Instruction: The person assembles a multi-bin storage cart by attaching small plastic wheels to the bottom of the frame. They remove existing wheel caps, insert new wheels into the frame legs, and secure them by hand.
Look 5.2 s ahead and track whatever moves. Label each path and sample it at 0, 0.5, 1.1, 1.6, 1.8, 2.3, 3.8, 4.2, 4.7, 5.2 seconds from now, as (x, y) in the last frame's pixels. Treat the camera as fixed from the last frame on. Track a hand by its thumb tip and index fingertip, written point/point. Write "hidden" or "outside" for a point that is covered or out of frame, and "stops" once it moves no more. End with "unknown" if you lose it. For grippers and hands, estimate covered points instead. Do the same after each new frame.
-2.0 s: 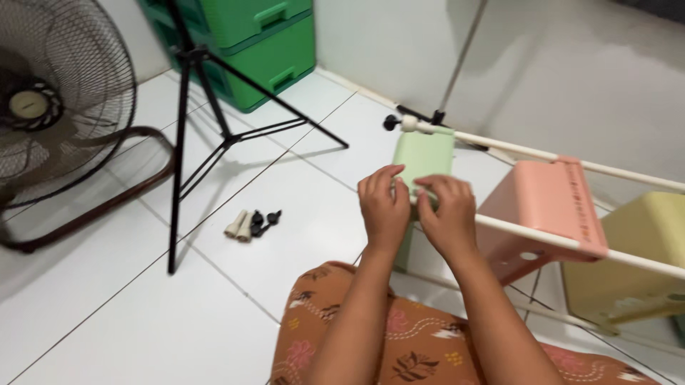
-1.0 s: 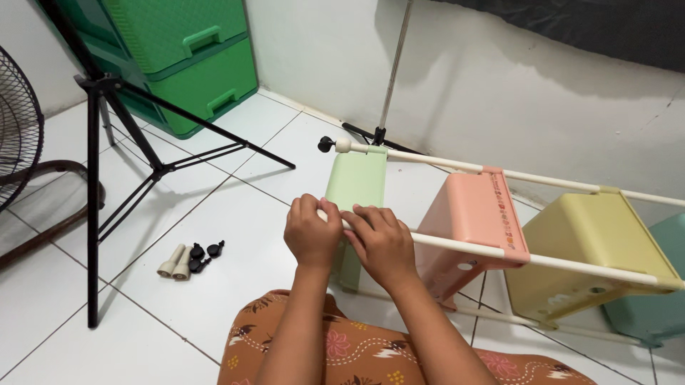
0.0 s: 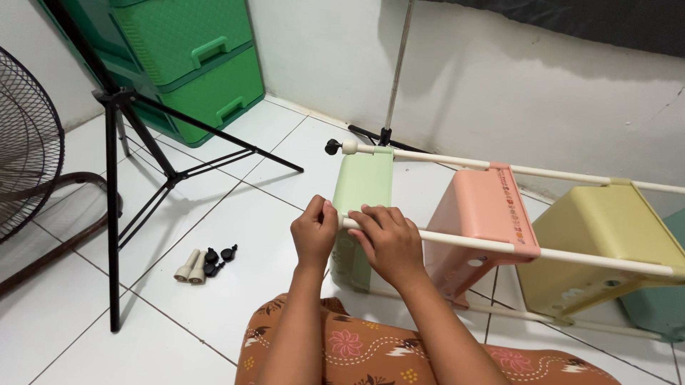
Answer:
cream plastic wheel socket: (340, 221) (339, 220) (342, 221) (337, 220) (338, 222) (342, 223) (334, 226) (301, 229) (210, 253) (212, 282)
left hand: (327, 203)/(328, 214) (328, 198)/(327, 218) (334, 200)/(331, 213) (335, 203)/(327, 214) (335, 203)/(328, 213) (330, 206)/(325, 221) (322, 210)/(320, 225) (285, 215)/(289, 232) (199, 241)/(195, 253) (199, 276)/(194, 283)
right hand: (352, 233)/(353, 214) (354, 233)/(362, 212) (353, 233)/(363, 213) (352, 234)/(363, 218) (354, 235)/(363, 219) (356, 235)/(361, 220) (348, 237)/(354, 222) (311, 238)/(315, 223) (222, 258)/(227, 247) (226, 283)/(231, 270)

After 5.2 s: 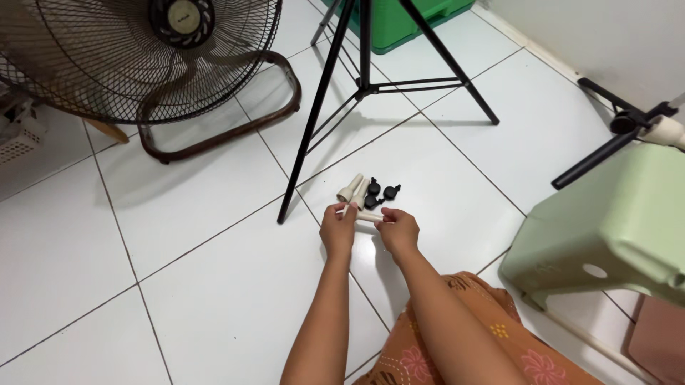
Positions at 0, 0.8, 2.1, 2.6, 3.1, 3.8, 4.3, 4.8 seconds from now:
pastel multi-bin storage cart: (658, 289) (658, 289) outside outside outside outside outside outside
cream plastic wheel socket: (363, 215) (367, 233) stops
cream plastic wheel socket: (666, 133) (666, 133) (666, 133) hidden hidden hidden (624, 177) (623, 179)
black caster wheel: (623, 123) (623, 123) (596, 166) (587, 167) (585, 170) (593, 172) stops
left hand: (354, 204)/(344, 208) (410, 194)/(409, 189) (614, 163)/(588, 143) (626, 153)/(610, 170) (629, 152)/(614, 169) (630, 155)/(616, 170) (622, 156)/(614, 170) (621, 157)/(613, 172)
right hand: (377, 223)/(384, 211) (431, 193)/(431, 172) outside (658, 179)/(649, 168) (648, 179)/(643, 173) (658, 178)/(648, 167) (683, 174)/(657, 154) (684, 174)/(659, 158)

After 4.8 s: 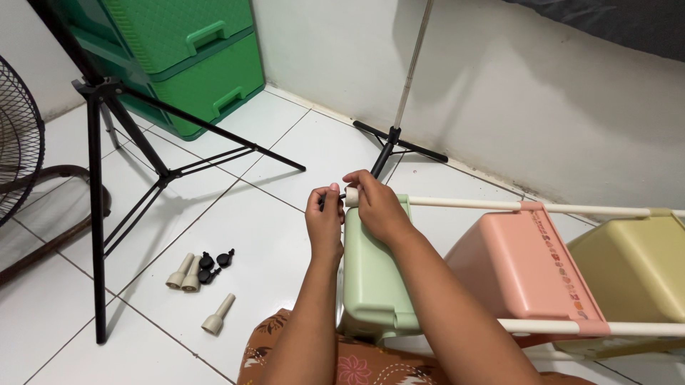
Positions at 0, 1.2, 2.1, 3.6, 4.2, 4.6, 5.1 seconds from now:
pastel multi-bin storage cart: (559, 283) (423, 271) (423, 271) (565, 289) (570, 293) stops
cream plastic wheel socket: (352, 197) (375, 192) (375, 192) (364, 195) (369, 200) (370, 199) (364, 198)
black caster wheel: (324, 200) hidden (220, 288) stops
left hand: (333, 185)/(338, 195) (236, 279)/(233, 270) (219, 299)/(223, 290) (364, 189)/(355, 190) (351, 179)/(346, 193) (345, 176)/(348, 195) (361, 189)/(348, 198)
right hand: (360, 186)/(347, 180) (263, 278)/(254, 247) (266, 278)/(258, 250) (387, 200)/(387, 195) stops

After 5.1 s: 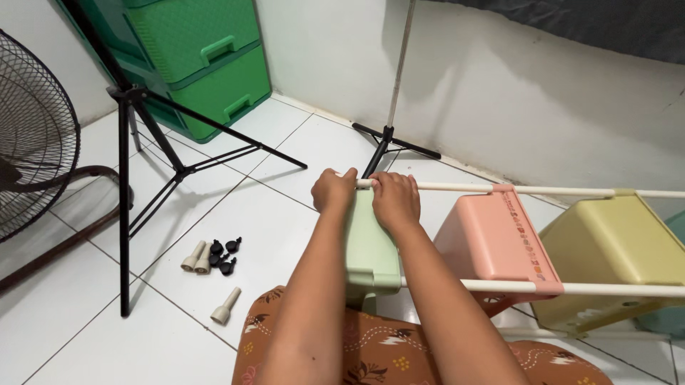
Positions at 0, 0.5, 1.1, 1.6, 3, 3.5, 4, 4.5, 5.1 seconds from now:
pastel multi-bin storage cart: (531, 252) (534, 253) (534, 254) (533, 253) (534, 255) (536, 256) (411, 254) stops
cream plastic wheel socket: (355, 182) (358, 183) (360, 184) (359, 182) (354, 184) (358, 187) (308, 202) (208, 251) (202, 224)
left hand: (352, 172)/(342, 182) (338, 166)/(337, 179) (344, 169)/(343, 181) (355, 170)/(345, 178) (337, 165)/(338, 181) (355, 172)/(347, 182) (323, 191)/(310, 197) (227, 255)/(212, 253) (225, 231)/(217, 225)
right hand: (374, 181)/(372, 181) (375, 181)/(373, 180) (376, 181)/(374, 181) (376, 183)/(374, 182) (375, 184)/(374, 182) (377, 186)/(374, 183) (323, 192)/(333, 182) (241, 279)/(251, 248) (244, 293)/(267, 274)

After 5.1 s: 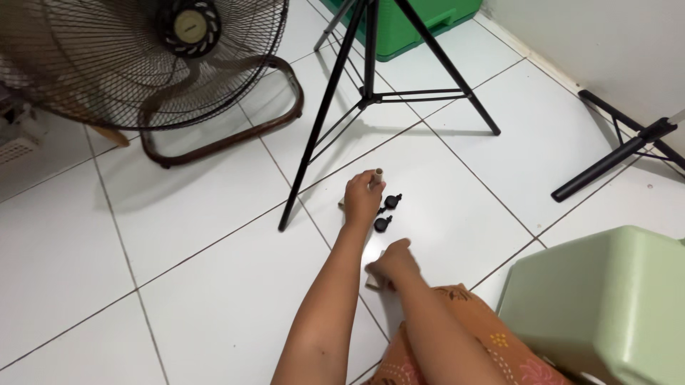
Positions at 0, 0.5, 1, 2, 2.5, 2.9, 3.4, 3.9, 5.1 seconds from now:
cream plastic wheel socket: (375, 278) (419, 187) (404, 179) (390, 178) stops
cream plastic wheel socket: (342, 203) (342, 203) (356, 191) (365, 184) (366, 166) (364, 172) stops
cream plastic wheel socket: (358, 208) (358, 208) (358, 208) (405, 179) stops
left hand: (383, 185)/(376, 175) (388, 179)/(386, 166) (354, 195)/(350, 187) (368, 188)/(362, 178) (366, 169)/(366, 158) (369, 211)/(376, 186) (364, 212)/(372, 189) (379, 205)/(381, 185) outside
right hand: (378, 258)/(405, 246) (409, 187)/(418, 181) (402, 184)/(409, 170) (405, 190)/(410, 174) (407, 204)/(415, 190) (367, 231)/(400, 197) (381, 219)/(383, 191) (399, 211)/(396, 186) outside

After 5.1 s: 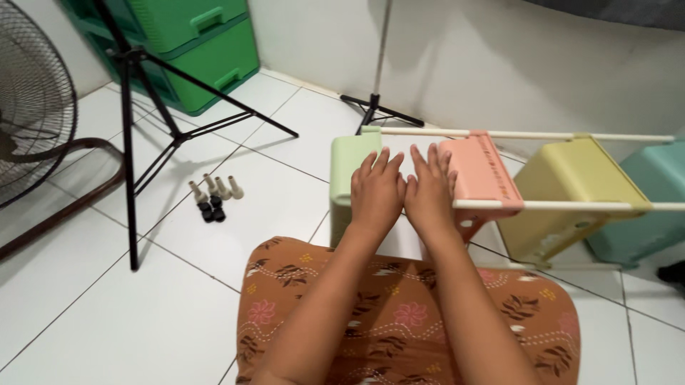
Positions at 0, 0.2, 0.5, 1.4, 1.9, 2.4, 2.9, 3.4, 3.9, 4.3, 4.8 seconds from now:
pastel multi-bin storage cart: (514, 198) (514, 198) (512, 195) (493, 176) (492, 177) (494, 179) (493, 179) (492, 176) (497, 180) stops
left hand: (400, 177)/(400, 155) (403, 185)/(402, 170) (392, 179)/(393, 166) (369, 145)/(370, 136) (366, 145)/(367, 137) (362, 145)/(364, 138) (362, 146)/(363, 137) (365, 140)/(361, 132) (369, 113)/(359, 111) (371, 117)/(359, 112) (373, 117)/(365, 110)
right hand: (409, 178)/(412, 148) (414, 187)/(411, 167) (402, 185)/(398, 172) (375, 177)/(375, 176) (373, 177)/(372, 173) (368, 178)/(371, 173) (362, 179)/(370, 171) (378, 162)/(377, 162) (378, 120)/(377, 111) (377, 120)/(371, 106) (376, 117)/(370, 110)

